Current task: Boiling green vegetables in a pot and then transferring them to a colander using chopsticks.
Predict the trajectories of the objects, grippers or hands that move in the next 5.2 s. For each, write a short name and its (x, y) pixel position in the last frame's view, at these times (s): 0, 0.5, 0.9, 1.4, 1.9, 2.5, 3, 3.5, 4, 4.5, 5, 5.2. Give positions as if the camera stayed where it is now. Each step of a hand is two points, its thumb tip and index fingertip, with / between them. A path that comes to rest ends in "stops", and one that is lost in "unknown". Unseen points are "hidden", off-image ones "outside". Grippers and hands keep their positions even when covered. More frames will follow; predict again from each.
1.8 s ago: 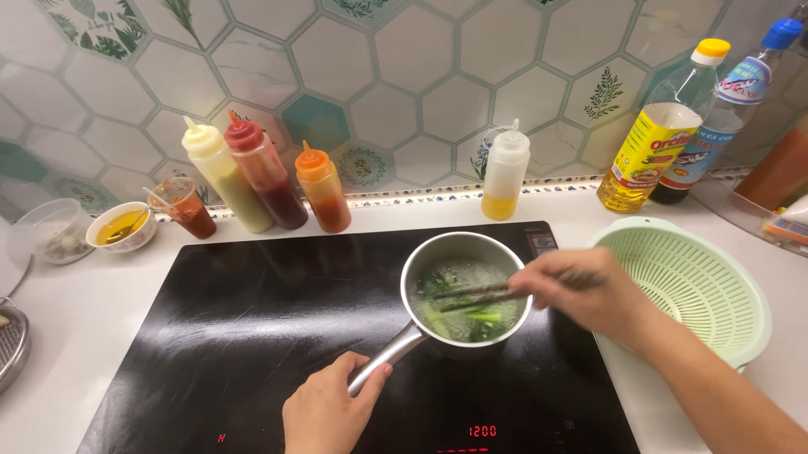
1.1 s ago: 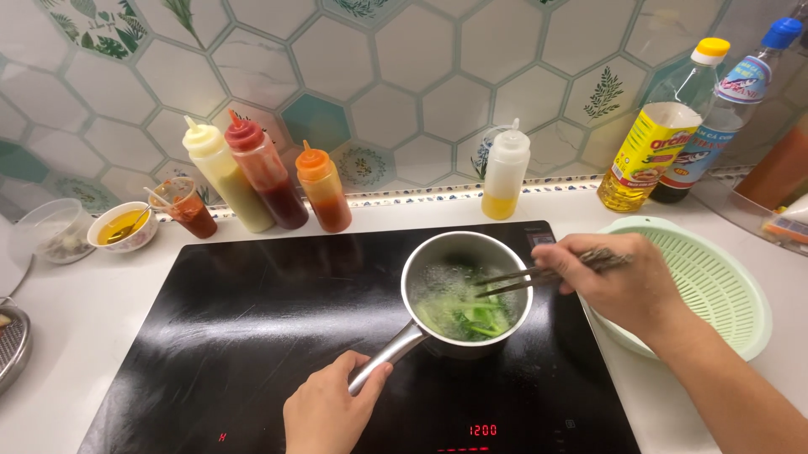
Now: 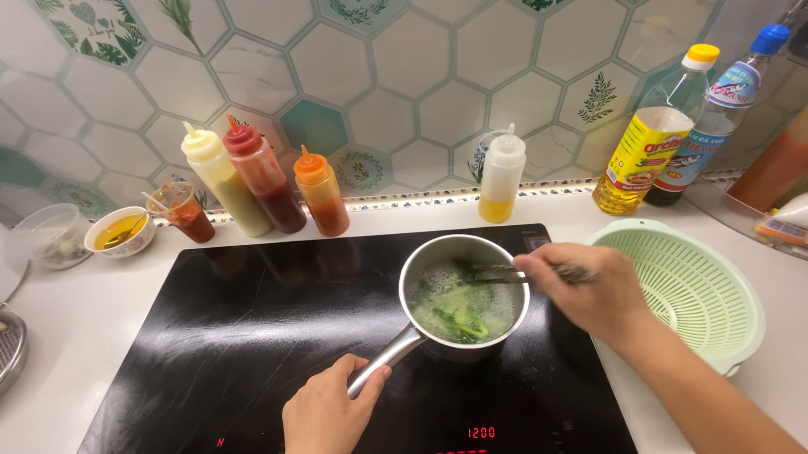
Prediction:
pair of dark chopsticks: (524, 274) (502, 309) (529, 272) (531, 268) (529, 275) (510, 302) (522, 274) (514, 300) (517, 274) (528, 270) (547, 269) (529, 294)
bunch of green vegetable stalks and leaves: (460, 315) (457, 324) (462, 311) (450, 319) (451, 318) (442, 317) (446, 313) (446, 319) (452, 302) (452, 307) stops
right hand: (522, 264)/(524, 265) (506, 303)/(500, 303) (530, 263)/(532, 262) (533, 247)/(530, 254) (527, 254)/(528, 267) (509, 279)/(506, 296) (522, 261)/(529, 265) (514, 275)/(508, 290) (520, 269)/(520, 267) (532, 251)/(529, 261) (537, 234)/(546, 258) (514, 260)/(527, 280)

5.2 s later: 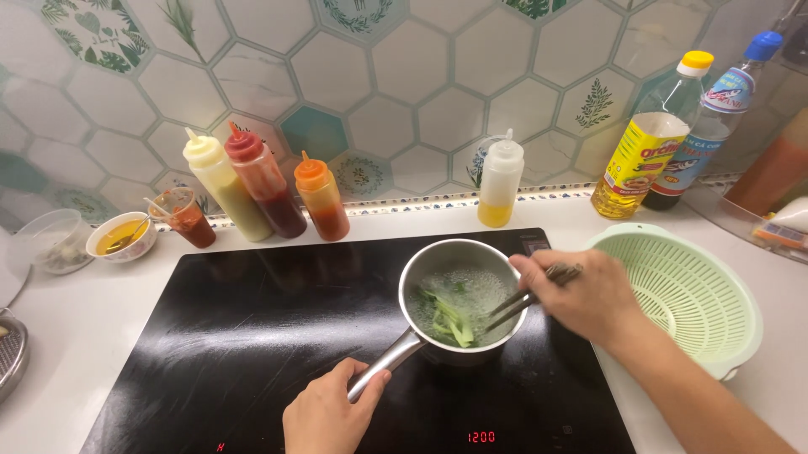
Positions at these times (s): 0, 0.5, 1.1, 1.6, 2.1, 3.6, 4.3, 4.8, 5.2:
pair of dark chopsticks: (528, 298) (511, 309) (531, 305) (522, 295) (517, 282) (524, 286) (512, 314) (528, 308) (527, 286)
right hand: (513, 264)/(526, 283) (509, 286)/(513, 303) (520, 266)/(528, 295) (532, 261)/(528, 285) (509, 278)/(521, 274) (523, 274)/(522, 271) (504, 300)/(506, 299) (512, 276)/(522, 301) (529, 261)/(528, 276)

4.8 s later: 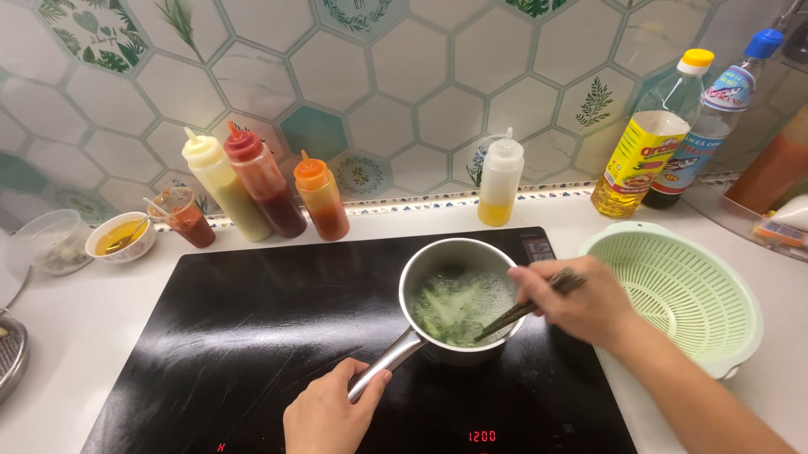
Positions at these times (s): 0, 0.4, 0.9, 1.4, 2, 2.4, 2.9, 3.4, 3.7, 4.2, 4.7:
pair of dark chopsticks: (526, 306) (525, 285) (522, 287) (503, 288) (510, 292) (505, 311) (530, 276) (507, 298) (537, 271) (525, 292) (515, 292)
bunch of green vegetable stalks and leaves: (447, 313) (443, 308) (448, 310) (444, 313) (448, 315) (448, 315) (464, 299) (463, 290) (463, 299) (459, 307) (456, 311)
right hand: (511, 275)/(521, 300) (528, 260)/(527, 275) (522, 268)/(525, 274) (504, 285)/(500, 285) (509, 288)/(502, 287) (507, 308)/(497, 303) (533, 274)/(526, 265) (499, 309)/(495, 296) (538, 255)/(529, 262) (525, 267)/(519, 279) (509, 293)/(505, 287)

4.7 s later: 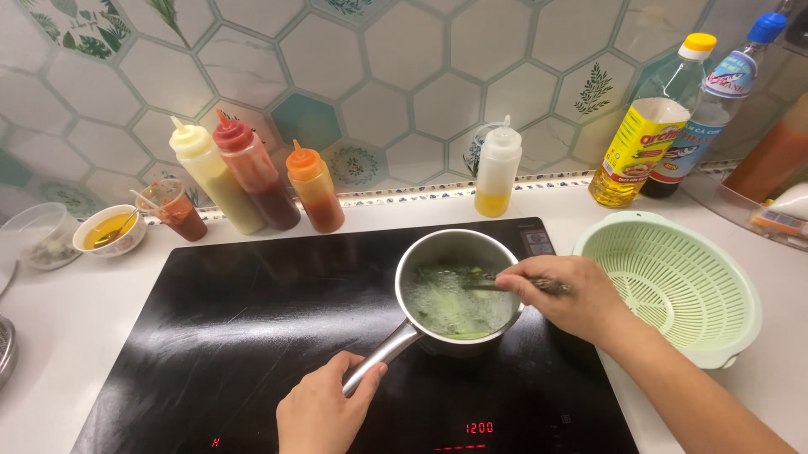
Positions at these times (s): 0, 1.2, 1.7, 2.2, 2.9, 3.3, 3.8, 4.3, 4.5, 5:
pair of dark chopsticks: (511, 284) (549, 276) (589, 270) (625, 236) (647, 202) (553, 266) (499, 288) (547, 287) (563, 280) (585, 262)
light green plastic colander: (667, 288) (667, 288) (667, 288) (667, 288) (565, 358) (266, 283) (269, 271) (275, 269) (277, 269) (282, 269)
bunch of green vegetable stalks and leaves: (452, 303) (449, 304) (449, 308) (449, 308) (449, 308) (449, 308) (458, 301) (460, 298) (459, 290) (462, 261)
left hand: (380, 368)/(361, 374) (409, 368)/(393, 347) outside/(562, 416) (620, 325)/(568, 317) (462, 396)/(479, 350) (246, 355)/(264, 329) (256, 330)/(263, 320) (262, 323)/(269, 308) (263, 320)/(265, 308) (270, 316)/(273, 305)
right hand: (506, 284)/(502, 278) (564, 244)/(550, 260) (618, 231)/(595, 260) (671, 212)/(641, 222) (716, 161)/(673, 181) (571, 245)/(551, 250) (496, 265)/(503, 275) (604, 248)/(566, 280) (631, 245)/(588, 275) (674, 225)/(620, 257)

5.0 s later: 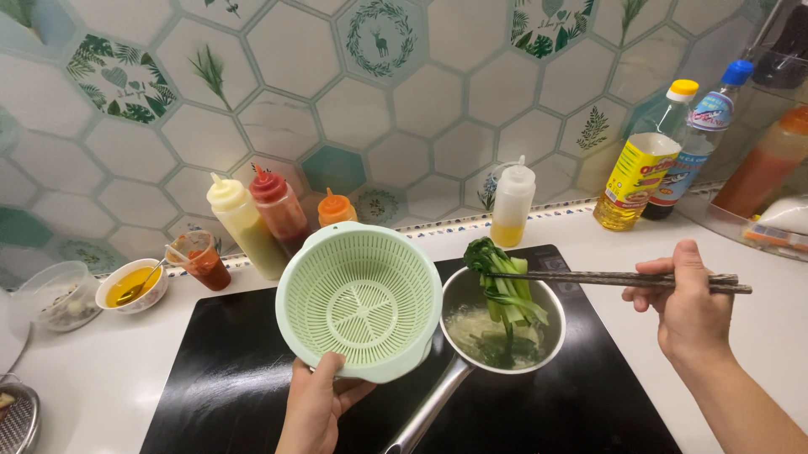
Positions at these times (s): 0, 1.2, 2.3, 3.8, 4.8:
pair of dark chopsticks: (616, 279) (458, 273) (564, 330) (545, 326) (597, 241)
bunch of green vegetable stalks and leaves: (504, 285) (366, 328) stops
small clump of dark green leaves: (508, 349) (508, 349) (503, 346) (472, 339) (453, 260)
right hand: (692, 242)/(647, 272) (470, 258)/(458, 268) (559, 315)/(573, 321) (543, 318)/(529, 311) (676, 200)/(623, 240)

